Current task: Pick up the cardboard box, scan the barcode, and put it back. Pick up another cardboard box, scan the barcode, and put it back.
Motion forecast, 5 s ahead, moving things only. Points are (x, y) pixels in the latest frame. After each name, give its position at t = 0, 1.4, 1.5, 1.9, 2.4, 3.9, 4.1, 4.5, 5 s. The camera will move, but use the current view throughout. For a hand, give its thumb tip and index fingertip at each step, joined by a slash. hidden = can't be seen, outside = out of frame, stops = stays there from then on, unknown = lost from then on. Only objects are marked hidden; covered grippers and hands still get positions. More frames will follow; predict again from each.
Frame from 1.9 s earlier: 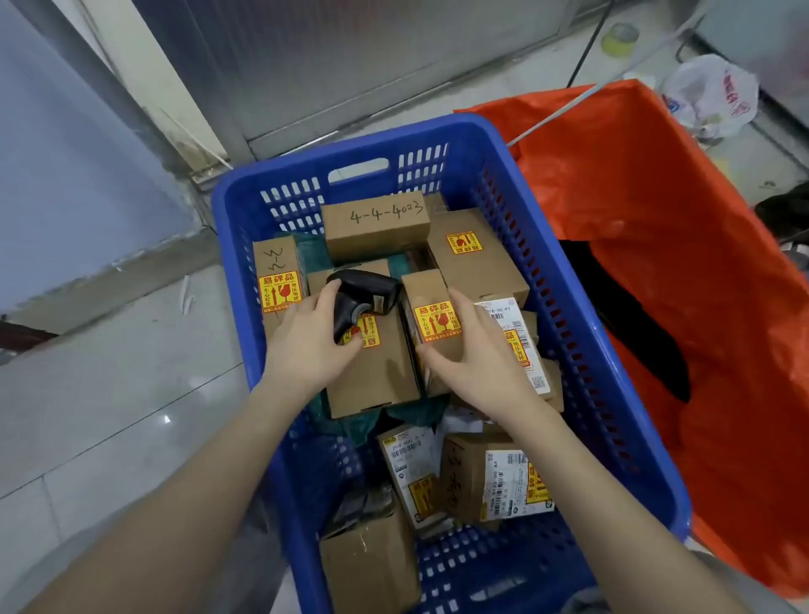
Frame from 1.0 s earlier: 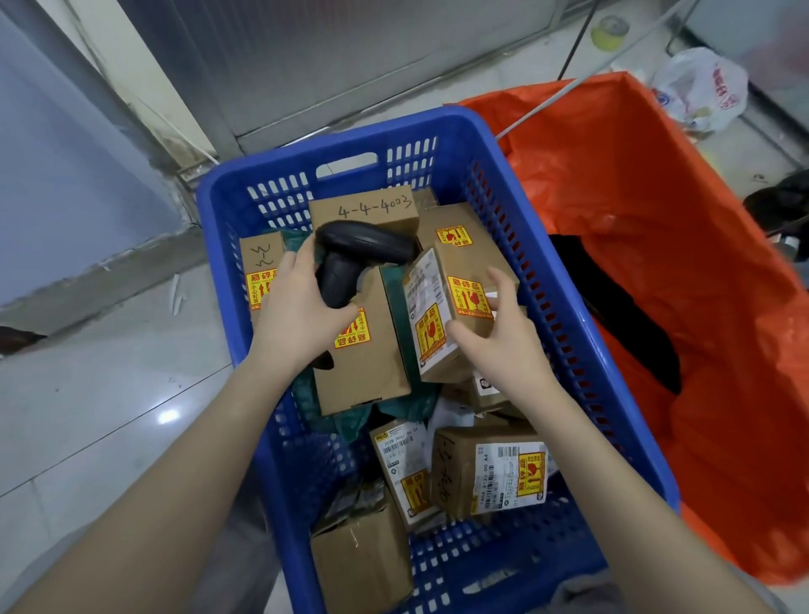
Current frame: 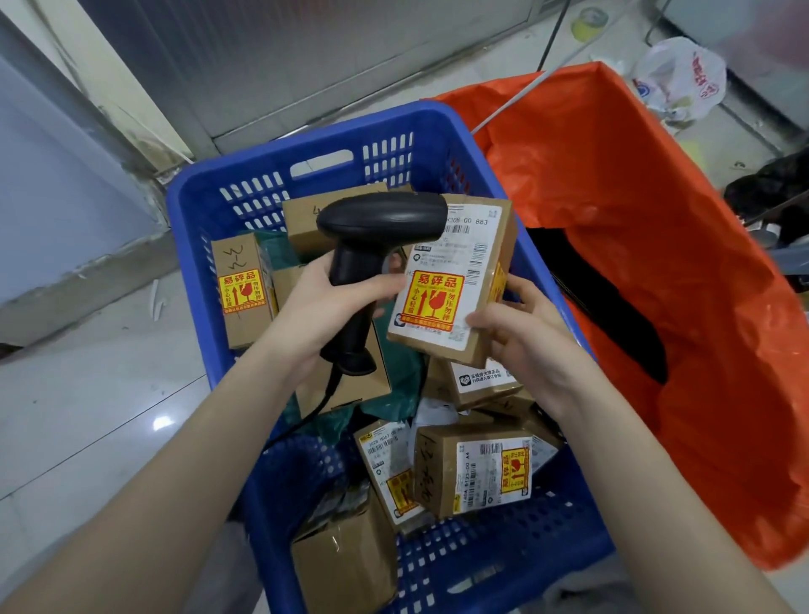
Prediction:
black handheld barcode scanner: (364, 253) (370, 263) (370, 263) (367, 261) (331, 249) (305, 266) (313, 265) (364, 283) (389, 284)
small narrow cardboard box with shipping label: (453, 279) (476, 277) (476, 277) (478, 277) (442, 284) (401, 307) (414, 312) stops
cardboard box with fragile sticker on shipping label: (480, 371) (480, 371) (480, 371) (480, 371) (480, 371) (480, 371) (480, 371) (480, 371) (481, 340)
left hand: (406, 281)/(396, 260) (417, 274)/(403, 278) (417, 276)/(401, 280) (409, 275)/(394, 279) (368, 256)/(357, 247) (339, 275)/(331, 267) (344, 276)/(337, 267) (392, 297)/(380, 281) (418, 300)/(410, 288)
right hand: (463, 321)/(475, 278) (465, 285)/(506, 272) (465, 286)/(505, 272) (467, 285)/(505, 271) (436, 280)/(467, 262) (386, 287)/(423, 265) (411, 280)/(446, 253) (480, 312)/(518, 277) (474, 334)/(503, 321)

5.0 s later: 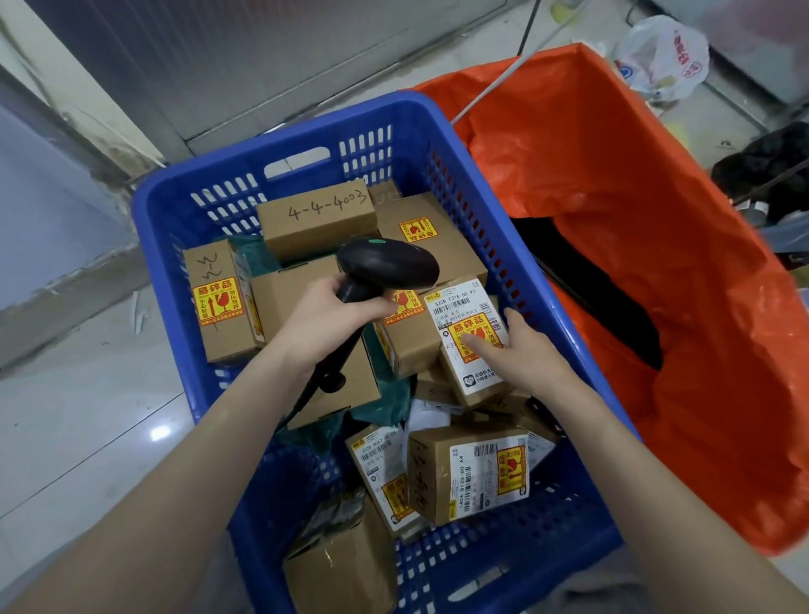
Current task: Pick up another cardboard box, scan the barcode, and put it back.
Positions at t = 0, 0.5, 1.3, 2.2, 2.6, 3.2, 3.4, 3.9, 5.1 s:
black handheld barcode scanner: (369, 287) (364, 284) (341, 254) (347, 256) (348, 256) (350, 258) (352, 259) (354, 261) (364, 283)
cardboard box with fragile sticker on shipping label: (469, 339) (468, 339) (433, 277) (473, 255) (475, 257) (476, 258) (476, 259) (482, 262) (464, 320)
left hand: (400, 302)/(391, 290) (395, 299)/(379, 282) (381, 267)/(382, 254) (388, 260)/(381, 264) (392, 262)/(384, 262) (397, 267)/(387, 266) (398, 268)/(389, 269) (395, 268)/(392, 261) (397, 290)/(378, 277)
right hand: (463, 333)/(493, 318) (451, 344)/(501, 309) (430, 272)/(460, 255) (458, 258)/(514, 237) (459, 260)/(515, 238) (460, 260)/(517, 239) (460, 260)/(516, 238) (474, 258)/(519, 235) (472, 308)/(493, 278)

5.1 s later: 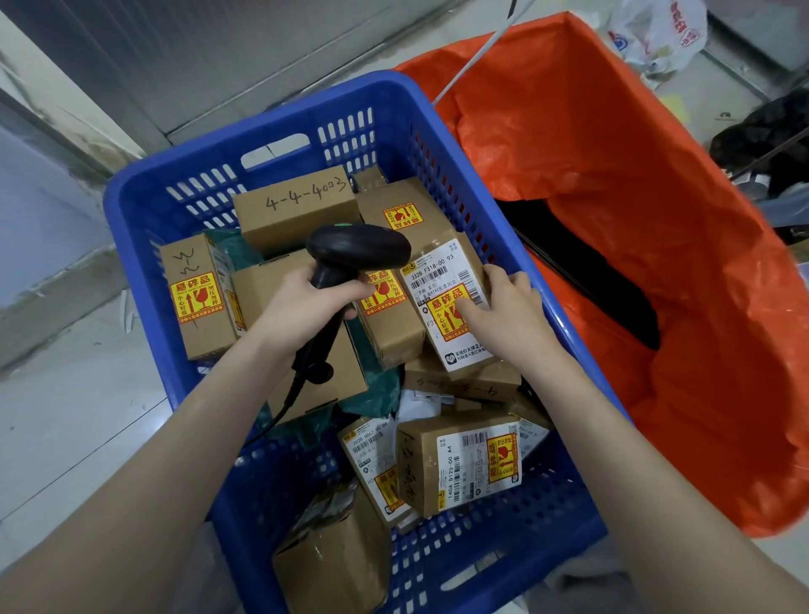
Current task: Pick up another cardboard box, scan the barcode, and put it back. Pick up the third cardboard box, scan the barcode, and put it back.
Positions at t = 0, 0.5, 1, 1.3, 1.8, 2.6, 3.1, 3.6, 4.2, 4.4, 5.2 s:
black handheld barcode scanner: (341, 273) (336, 270) (316, 260) (259, 276) (190, 312) (243, 333) (199, 301) (234, 230) (285, 224) (298, 233) (314, 247)
cardboard box with fragile sticker on shipping label: (449, 308) (452, 300) (447, 303) (412, 320) (429, 339) stops
flat cardboard power adapter box: (300, 338) (300, 338) (300, 338) (300, 338) (300, 338) (295, 334) (274, 318) (315, 226) (381, 241) (421, 253) (402, 258)
left hand: (375, 280)/(357, 267) (370, 276)/(354, 264) (353, 265)/(343, 251) (297, 285)/(287, 279) (236, 321)/(237, 311) (275, 338)/(282, 324) (246, 306)/(245, 294) (289, 246)/(293, 222) (335, 245)/(345, 223) (346, 247)/(354, 226) (357, 260)/(361, 249)
right hand: (456, 295)/(478, 263) (447, 302)/(474, 263) (444, 277)/(476, 230) (396, 263)/(435, 206) (289, 309)/(325, 251) (304, 358)/(353, 303) (299, 336)/(327, 284) (328, 268)/(366, 165) (422, 307)/(401, 218) (397, 325)/(380, 245) (431, 271)/(472, 239)

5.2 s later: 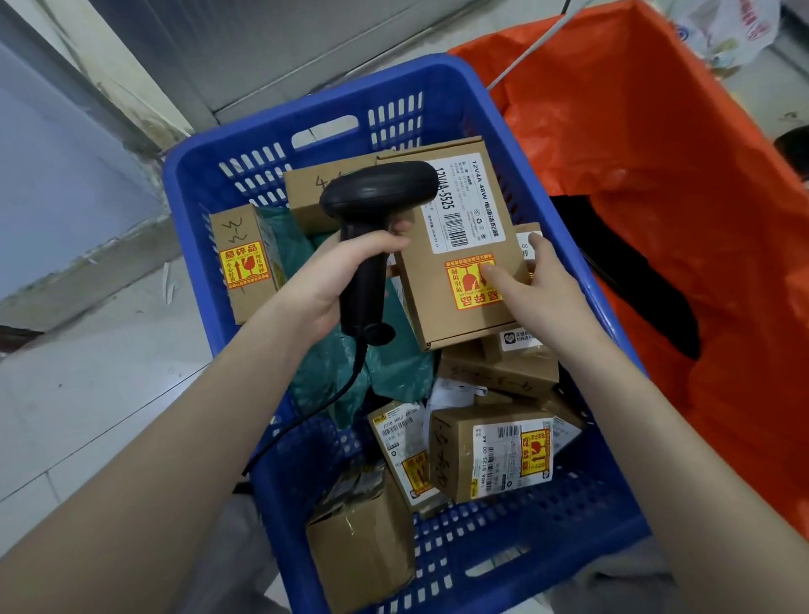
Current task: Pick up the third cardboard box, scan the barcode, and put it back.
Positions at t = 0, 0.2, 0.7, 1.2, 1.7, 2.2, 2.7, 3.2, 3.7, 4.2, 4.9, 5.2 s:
black handheld barcode scanner: (370, 228) (378, 231) (363, 223) (364, 221) (372, 216) (361, 206) (357, 208) (365, 217) (365, 220) (368, 221) (347, 211) (332, 216)
flat cardboard power adapter box: (454, 244) (460, 246) (436, 214) (448, 208) (466, 193) (510, 182) (502, 186) (497, 191) (499, 191) (500, 191) (472, 194) (437, 204)
left hand: (411, 243)/(417, 233) (419, 248)/(425, 232) (401, 232)/(406, 219) (407, 228)/(411, 215) (413, 223)/(406, 213) (402, 218)/(392, 208) (409, 214)/(395, 204) (415, 223)/(398, 209) (415, 223)/(403, 226) (417, 218)/(407, 219) (390, 206)/(385, 205) (373, 209)/(365, 207)
right hand: (481, 260)/(522, 230) (477, 260)/(495, 234) (475, 230)/(528, 181) (449, 225)/(486, 194) (468, 225)/(505, 186) (516, 206)/(552, 171) (519, 205)/(550, 172) (515, 209)/(543, 179) (518, 208)/(543, 177) (517, 208)/(545, 180) (490, 206)/(522, 178) (464, 209)/(498, 190)

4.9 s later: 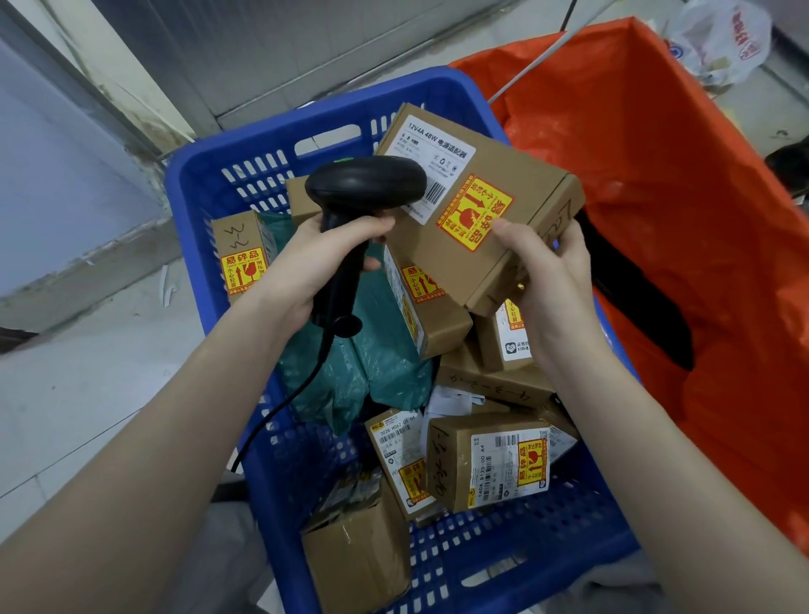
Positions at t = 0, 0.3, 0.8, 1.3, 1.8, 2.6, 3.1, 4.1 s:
black handheld barcode scanner: (351, 222) (336, 226) (285, 244) (276, 288) (287, 293) (328, 295) (350, 298) (350, 297)
flat cardboard power adapter box: (475, 208) (441, 217) (368, 259) (342, 298) (346, 309) stops
left hand: (394, 217)/(389, 216) (377, 220)/(369, 217) (326, 239)/(315, 232) (314, 285)/(306, 284) (321, 298)/(315, 299) (343, 308)/(335, 296) (354, 306)/(336, 286) (354, 285)/(323, 248)
right hand: (493, 220)/(524, 193) (468, 223)/(501, 204) (394, 308)/(422, 243) (364, 334)/(394, 281) (390, 362)/(397, 311) (376, 340)/(388, 273) (379, 342)/(397, 281) (392, 328)/(402, 267)

